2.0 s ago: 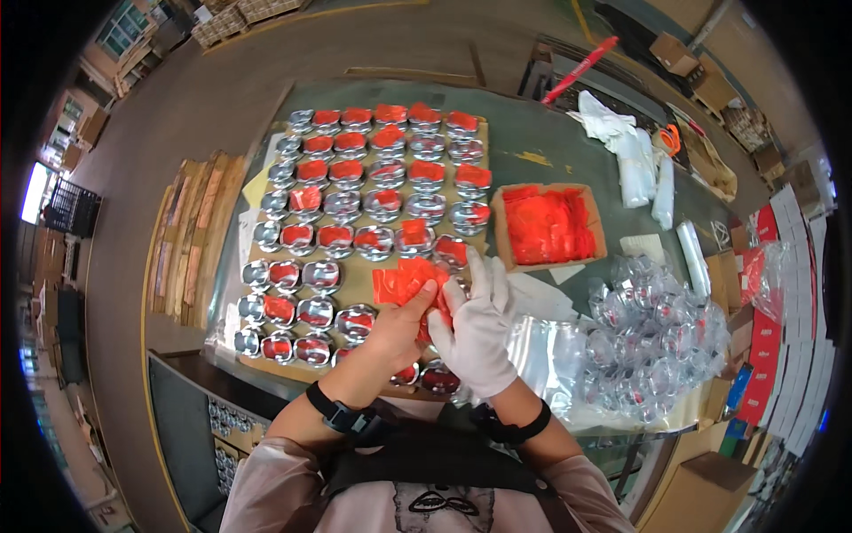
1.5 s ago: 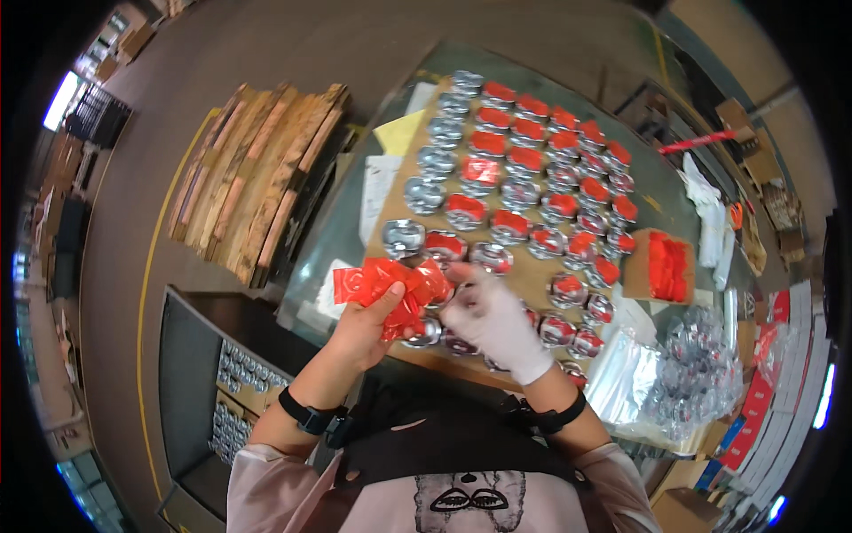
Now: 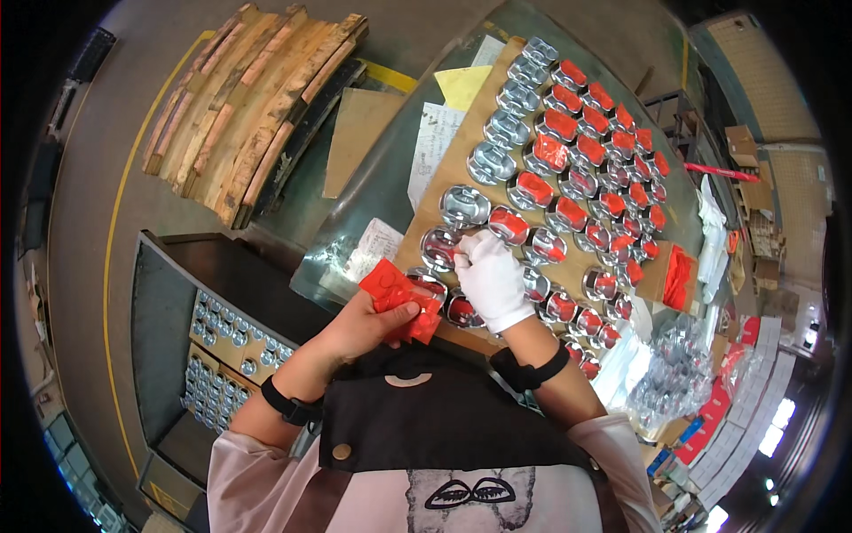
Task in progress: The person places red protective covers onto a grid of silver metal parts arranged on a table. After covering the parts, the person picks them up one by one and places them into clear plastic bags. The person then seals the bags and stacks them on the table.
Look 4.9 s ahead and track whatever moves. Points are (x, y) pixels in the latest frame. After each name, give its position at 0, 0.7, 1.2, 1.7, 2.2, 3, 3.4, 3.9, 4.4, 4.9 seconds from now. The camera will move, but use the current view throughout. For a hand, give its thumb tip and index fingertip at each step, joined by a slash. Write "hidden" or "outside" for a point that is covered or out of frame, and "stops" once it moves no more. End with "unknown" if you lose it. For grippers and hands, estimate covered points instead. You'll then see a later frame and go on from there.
bunch of red packets: (401, 298) (423, 270) (429, 198) (454, 160) (465, 144) (472, 112) (465, 112) (467, 111) (468, 104) (462, 106)
red packet: hidden hidden hidden hidden hidden (493, 118) (526, 102) (535, 61) (540, 55) (532, 66)
left hand: (420, 306)/(430, 297) (437, 261)/(435, 263) (445, 196)/(447, 195) (470, 158)/(469, 156) (478, 146)/(474, 149) (494, 122)/(493, 113) (487, 114)/(480, 111) (484, 113)/(478, 108) (478, 102)/(475, 95) (470, 107)/(469, 97)
right hand: (460, 264)/(464, 248) (483, 204)/(482, 180) (501, 166)/(507, 151) (527, 137)/(530, 132) (506, 135)/(503, 129) (513, 116)/(508, 102) (543, 97)/(535, 91) (551, 63)/(549, 44) (529, 103)/(532, 86) (543, 68)/(547, 58)

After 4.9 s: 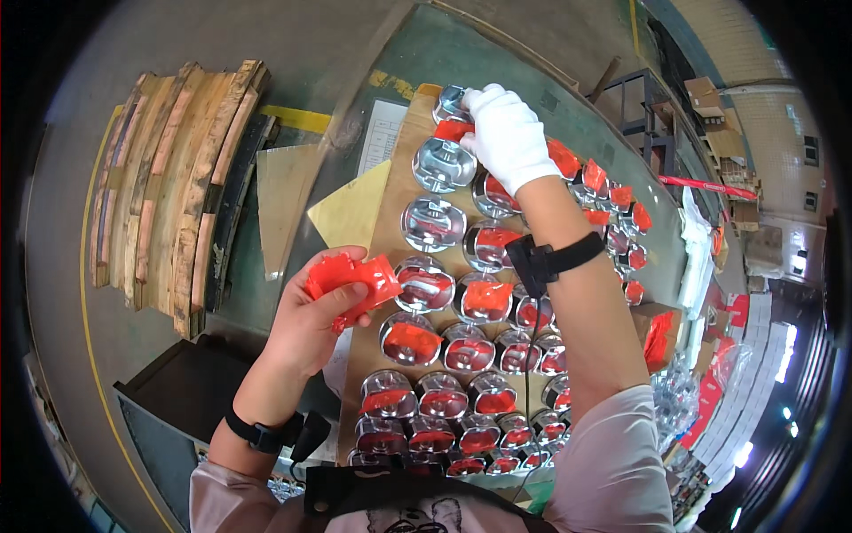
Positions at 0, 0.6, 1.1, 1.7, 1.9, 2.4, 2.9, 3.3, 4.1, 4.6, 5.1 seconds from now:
bunch of red packets: (350, 282) (352, 267) (303, 295) (338, 514) (443, 525) (657, 342) hidden hidden hidden hidden hidden
red packet: (454, 131) (450, 154) (450, 154) (450, 154) (450, 154) hidden hidden hidden hidden hidden hidden
red packet: hidden (386, 262) (466, 100) (481, 103) (481, 103) hidden hidden hidden hidden hidden hidden
cardboard box of red packets: (655, 338) (655, 338) (655, 338) (655, 338) (655, 338) (657, 344) (651, 322) (665, 322) stops
silver metal piston: hidden hidden hidden (557, 456) (557, 456) (557, 456) (557, 456) (557, 456) (557, 456) (619, 449) (597, 437)
clear plastic bag: hidden hidden hidden hidden hidden hidden hidden (586, 408) (586, 477) (589, 423) (597, 444)
left hand: (360, 287)/(359, 253) (371, 269)/(360, 248) (324, 282)/(322, 270) (350, 510)/(352, 487) (456, 519)/(463, 502) (673, 338)/(665, 323) (624, 341)/(631, 327) (589, 424)/(582, 416) (567, 500)/(564, 492) (568, 451)/(572, 440) (594, 459)/(603, 450)
right hand: (472, 129)/(477, 110) (450, 188)/(451, 154) (480, 105)/(484, 92) (706, 471)/(708, 452) (671, 479)/(669, 469) (616, 473)/(615, 469) (601, 446)/(606, 436) (586, 440)/(587, 430) (592, 473)/(587, 464) (614, 461)/(615, 446) (589, 456)/(583, 437)

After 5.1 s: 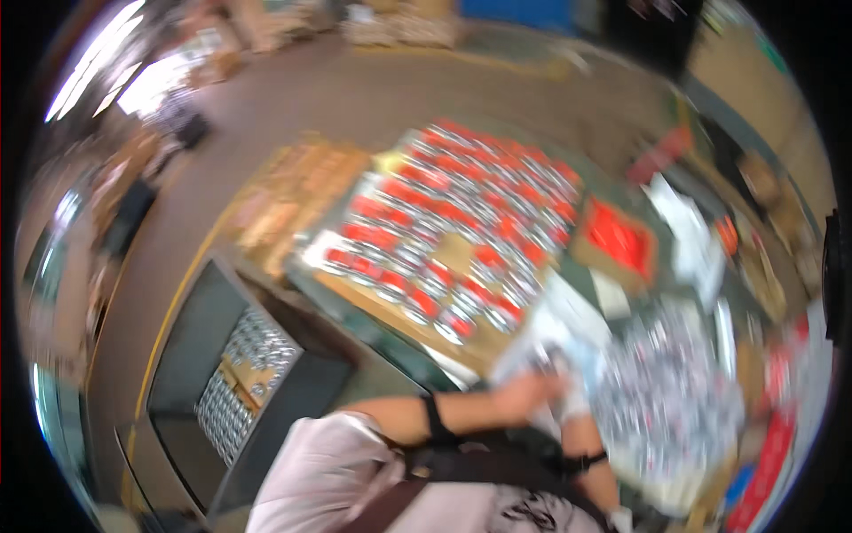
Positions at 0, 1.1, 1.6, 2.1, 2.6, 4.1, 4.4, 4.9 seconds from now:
silver metal piston: (550, 365) (593, 329) hidden hidden hidden hidden hidden hidden
silver metal piston: (503, 313) (503, 313) (503, 313) (503, 313) (563, 315) (627, 312) (644, 312) (635, 312)
clear plastic bag: (547, 369) (594, 330) hidden hidden hidden hidden hidden hidden
clear plastic bag: hidden hidden (569, 368) (475, 298) (512, 334) (627, 312) (643, 313) (635, 312)
left hand: (546, 396)/(561, 387) (528, 354)/(525, 345) (564, 382)/(560, 379) (447, 305)/(457, 306) (506, 361)/(507, 357) (533, 352)/(533, 338) (560, 383)/(553, 377) (556, 385)/(555, 379)
right hand: (534, 380)/(533, 364) (600, 335)/(600, 334) (594, 377)/(597, 379) (514, 333)/(510, 331) (553, 331)/(551, 320) (614, 324)/(615, 325) (635, 333)/(639, 337) (587, 388)/(598, 387)

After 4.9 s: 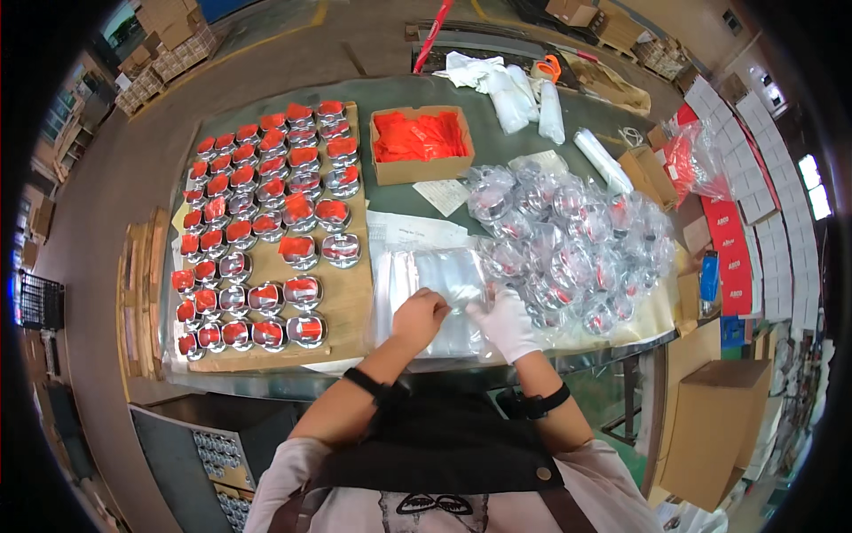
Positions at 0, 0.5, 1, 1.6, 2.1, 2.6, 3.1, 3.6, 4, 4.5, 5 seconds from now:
silver metal piston: (306, 330) (306, 330) (372, 292) (363, 309) (342, 342) (336, 344) (411, 262) hidden hidden hidden hidden
silver metal piston: (302, 292) (302, 292) (302, 292) (302, 292) (302, 292) (302, 292) (302, 292) (302, 292) (302, 292) (359, 274) (331, 297)
clear plastic bag: (442, 290) (283, 335) (350, 304) (356, 305) (341, 335) (337, 342) (411, 264) hidden hidden hidden hidden
clear plastic bag: hidden hidden hidden hidden hidden hidden hidden (448, 296) (348, 314) (302, 298) (326, 298)
left hand: (449, 313)/(444, 307) (247, 347)/(249, 341) (359, 322)/(356, 324) (340, 311)/(342, 307) (309, 306)/(317, 298) (347, 361)/(341, 348) (346, 315)/(338, 296) (455, 298)/(451, 300) (333, 328)/(337, 317) (328, 329)/(328, 320) (333, 318)/(344, 309)
right hand: (479, 298)/(492, 289) (325, 311)/(334, 334) (375, 287)/(368, 279) (379, 322)/(380, 311) (366, 322)/(362, 304) (366, 348)/(359, 336) (410, 271)/(414, 265) (482, 292)/(491, 278) (352, 297)/(353, 316) (339, 283)/(347, 278) (330, 301)/(327, 300)

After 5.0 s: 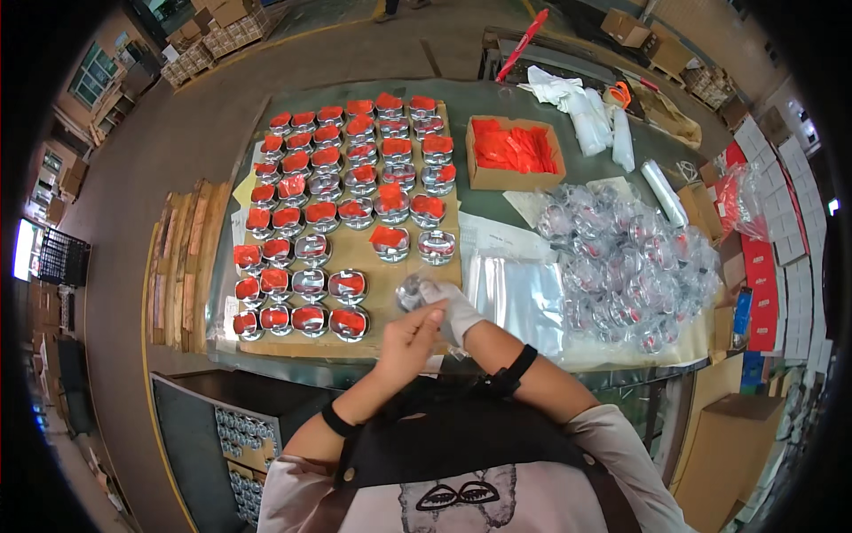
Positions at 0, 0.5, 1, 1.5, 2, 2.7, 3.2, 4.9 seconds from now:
silver metal piston: (417, 292) (421, 301) (452, 278) (587, 249) hidden hidden hidden hidden
silver metal piston: (435, 247) (435, 247) (435, 247) (435, 247) (435, 247) (435, 304) (407, 294) hidden
clear plastic bag: (417, 292) (421, 301) (446, 281) (587, 249) hidden hidden hidden hidden
clear plastic bag: hidden hidden hidden (516, 295) (419, 284) (429, 288) (408, 300) hidden
left hand: (433, 314)/(441, 305) (420, 326)/(414, 320) (426, 297)/(418, 283) (529, 302)/(519, 301) (386, 302)/(388, 297) (414, 291)/(417, 284) (388, 282)/(397, 273) (470, 335)/(460, 309)
right hand: (415, 295)/(410, 294) (428, 307)/(427, 292) (473, 291)/(471, 276) (577, 265)/(585, 258) (455, 262)/(455, 273) (440, 294)/(436, 282) (417, 313)/(422, 284) (461, 301)/(464, 312)

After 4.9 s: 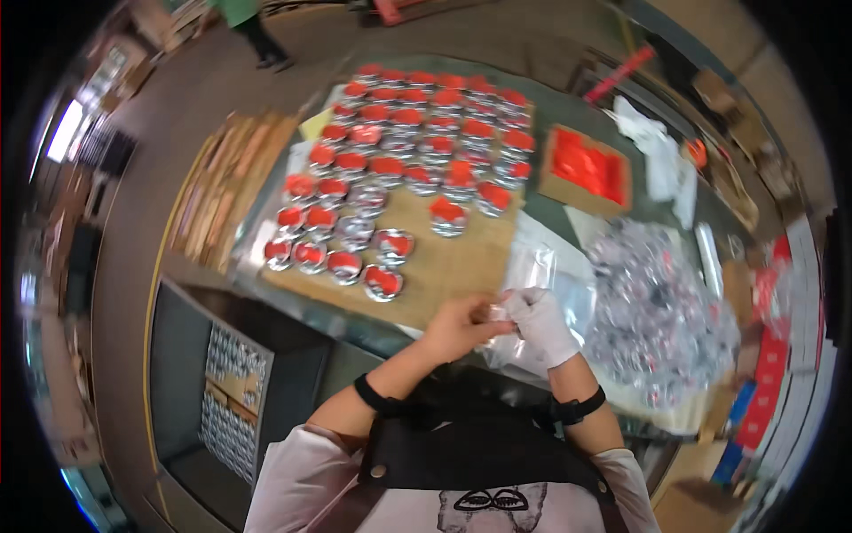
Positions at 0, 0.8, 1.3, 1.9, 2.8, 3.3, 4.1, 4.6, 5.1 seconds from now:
stack of clear plastic bags: (549, 313) (549, 313) (549, 313) (549, 313) (556, 333) (472, 311) (456, 300) stops
silver metal piston: (383, 282) (453, 285) (439, 284) (443, 278) hidden hidden hidden hidden hidden
silver metal piston: (393, 245) (393, 245) (393, 245) (393, 245) (393, 245) (393, 245) (393, 245) (393, 245) (436, 219)
clear plastic bag: (513, 326) (454, 282) (439, 288) (442, 278) hidden hidden hidden hidden hidden
clear plastic bag: hidden hidden hidden hidden hidden hidden hidden (241, 213) (375, 245)
left hand: (499, 329)/(497, 301) (451, 290)/(456, 294) (412, 262)/(425, 257) (441, 303)/(436, 287) (537, 328)/(521, 311) (445, 285)/(438, 241) (477, 283)/(486, 269) (235, 264)/(238, 262) (390, 279)/(388, 275)
right hand: (503, 294)/(500, 306) (460, 305)/(468, 288) (445, 304)/(453, 285) (454, 291)/(448, 282) (566, 347)/(588, 326) (491, 320)/(491, 313) (481, 295)/(482, 294) (405, 252)/(409, 247) (418, 234)/(423, 228)

